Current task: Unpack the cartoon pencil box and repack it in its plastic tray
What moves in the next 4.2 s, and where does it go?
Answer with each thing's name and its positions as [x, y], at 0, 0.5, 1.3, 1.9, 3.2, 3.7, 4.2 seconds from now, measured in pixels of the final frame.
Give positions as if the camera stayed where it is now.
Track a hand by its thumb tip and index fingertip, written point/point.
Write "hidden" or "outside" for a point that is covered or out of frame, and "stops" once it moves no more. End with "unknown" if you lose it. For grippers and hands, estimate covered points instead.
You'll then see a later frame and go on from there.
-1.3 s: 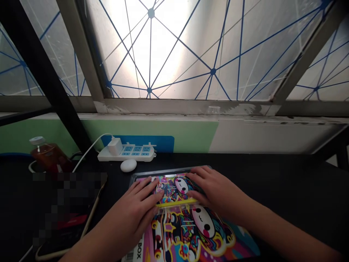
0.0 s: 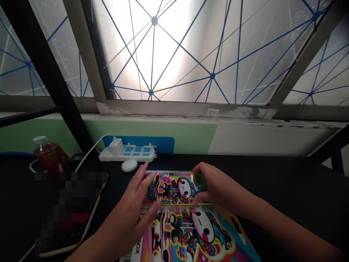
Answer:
cartoon pencil box: [176, 188] [178, 187] [182, 250] [189, 259] [193, 243] [195, 244] [192, 245]
left hand: [155, 198]/[156, 174] [143, 194]/[148, 185] outside/[135, 219] outside/[128, 216] outside/[139, 221] outside/[148, 231] outside/[146, 249]
right hand: [193, 202]/[195, 178] [214, 193]/[207, 178] outside/[208, 233] [222, 217]/[221, 218] [216, 200]/[232, 220] [205, 218]/[214, 222] [182, 230]/[180, 222]

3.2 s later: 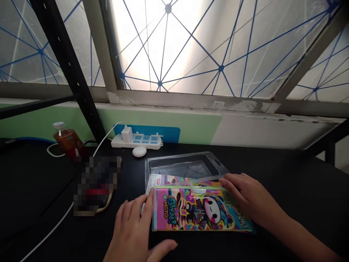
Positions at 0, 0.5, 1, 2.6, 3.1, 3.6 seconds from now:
cartoon pencil box: [199, 210] [203, 213] [201, 213] [209, 212] [203, 217] [209, 189]
left hand: [166, 234]/[154, 193] [161, 229]/[161, 201] [160, 238]/[160, 214] [164, 236]/[163, 196] unknown
right hand: [219, 178]/[232, 195] [210, 191]/[216, 196] [191, 200]/[188, 195] outside/[246, 196] [256, 220]/[246, 196] [249, 209]/[246, 175]

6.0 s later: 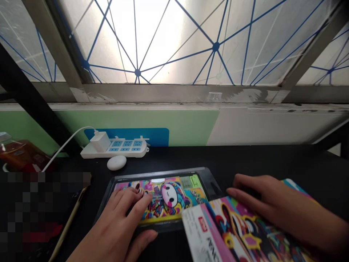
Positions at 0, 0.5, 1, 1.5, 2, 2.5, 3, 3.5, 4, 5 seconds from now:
printed cardboard backing card: [256, 229] [271, 207] [269, 212] [265, 212] [276, 218] [276, 211] [269, 213] [248, 205] [217, 205] [213, 204]
clear plastic tray: [160, 201] [160, 201] [160, 201] [160, 201] [160, 201] [160, 201] [160, 201] [160, 201] [152, 209] [136, 201]
left hand: [149, 226]/[154, 197] [149, 242]/[159, 202] [149, 241]/[161, 203] [149, 242]/[159, 205] [148, 238]/[160, 203] [145, 241]/[160, 205] [148, 243]/[162, 206] [151, 243]/[161, 206] [150, 236]/[162, 201] [152, 240]/[161, 204]
right hand: [226, 193]/[239, 201] [236, 177]/[253, 188] [235, 179]/[253, 188] [231, 177]/[246, 186] [216, 188]/[221, 196] [217, 178]/[220, 185] [212, 176]/[215, 185] [191, 175]/[197, 182] [162, 175]/[172, 182] [208, 182]/[206, 175]

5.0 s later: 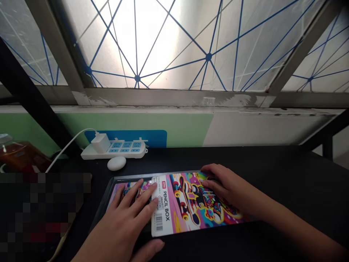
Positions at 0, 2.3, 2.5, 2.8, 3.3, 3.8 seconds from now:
printed cardboard backing card: [207, 200] [271, 226] [266, 222] [266, 221] [266, 225] [255, 220]
clear plastic tray: [136, 198] hidden [151, 234] stops
right hand: [203, 180]/[201, 174] [215, 182]/[239, 193] [214, 185]/[231, 198] [210, 198]/[221, 206] [209, 199]/[222, 205] [204, 193]/[213, 200]

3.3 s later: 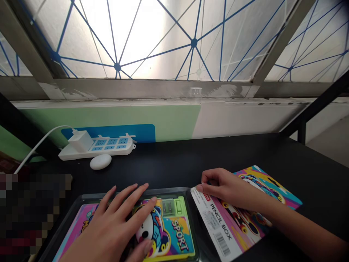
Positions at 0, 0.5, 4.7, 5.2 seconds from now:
printed cardboard backing card: [246, 208] [237, 204] [173, 233] [176, 229]
left hand: [142, 232]/[157, 201] [144, 229]/[155, 200] [102, 216]/[107, 200] [88, 247]/[96, 209]
right hand: [195, 189]/[209, 194] [191, 184]/[200, 190] unknown

